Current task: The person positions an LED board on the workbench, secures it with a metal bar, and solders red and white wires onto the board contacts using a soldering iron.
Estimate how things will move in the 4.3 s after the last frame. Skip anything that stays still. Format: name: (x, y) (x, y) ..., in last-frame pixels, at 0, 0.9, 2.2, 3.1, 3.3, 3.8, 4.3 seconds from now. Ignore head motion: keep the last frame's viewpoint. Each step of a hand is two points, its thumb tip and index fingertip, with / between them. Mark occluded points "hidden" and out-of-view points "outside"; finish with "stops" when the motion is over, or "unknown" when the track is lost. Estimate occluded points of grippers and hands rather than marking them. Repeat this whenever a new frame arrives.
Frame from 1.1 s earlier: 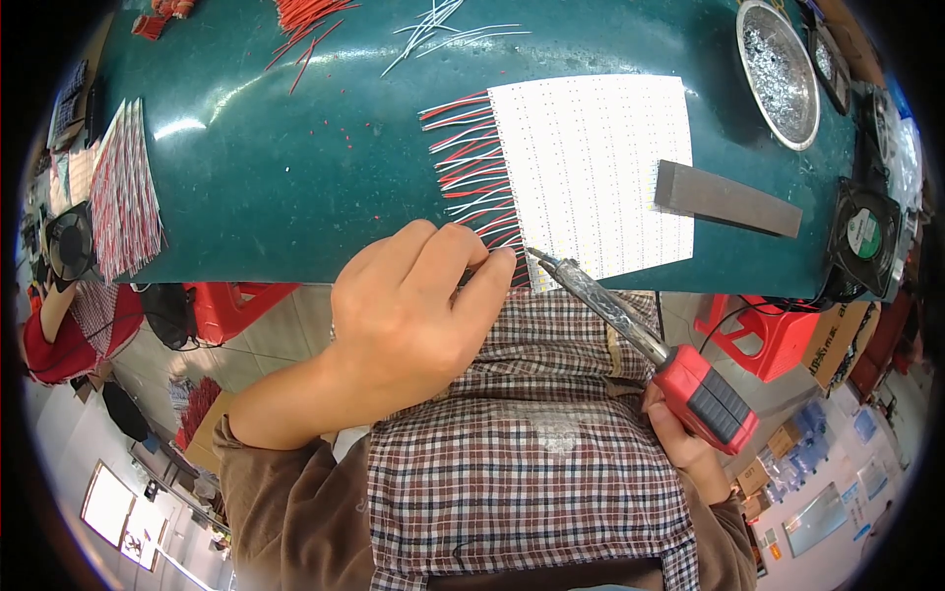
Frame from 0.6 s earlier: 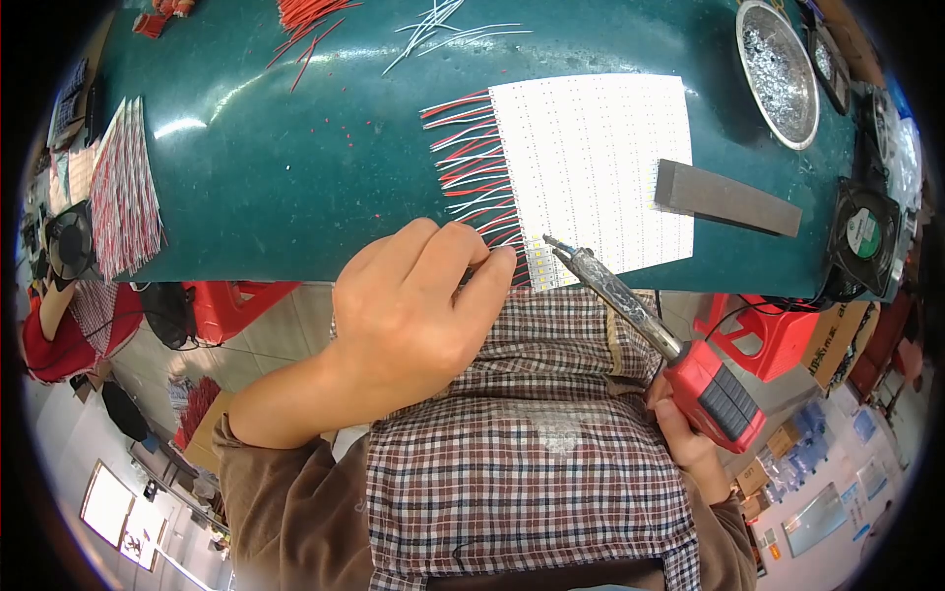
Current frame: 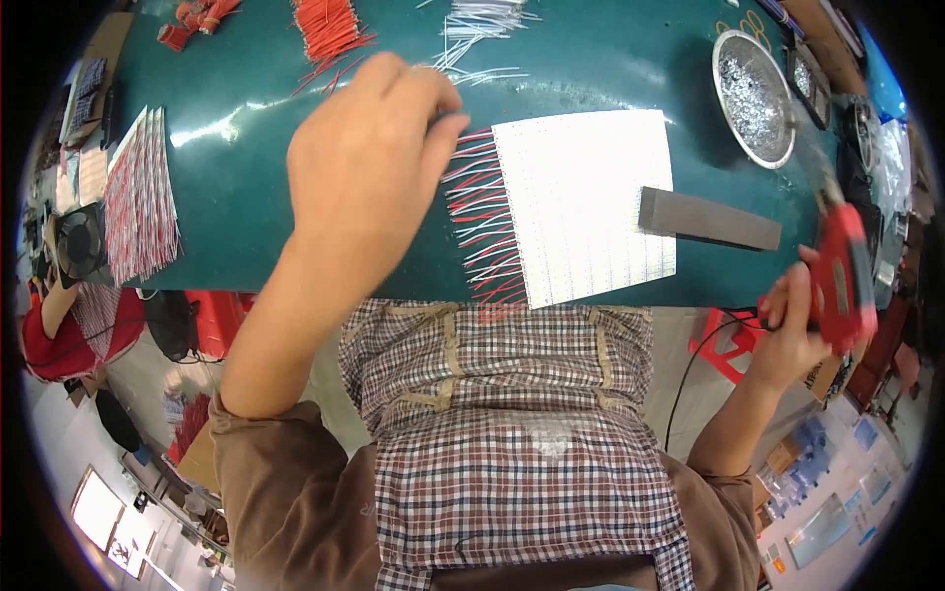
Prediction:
red-handled soldering iron: (836, 214) (805, 305) (670, 377) (660, 384) (657, 383) (665, 384) (666, 383)
small bunch of white wires: (481, 75) hidden (504, 274) hidden hidden hidden hidden
left hand: (455, 136)/(450, 122) (478, 206)/(510, 182) (476, 298)/(496, 286) (485, 307)/(504, 288) stops
right hand: (803, 284)/(811, 258) (753, 361)/(758, 327) (631, 429)/(638, 409) stops

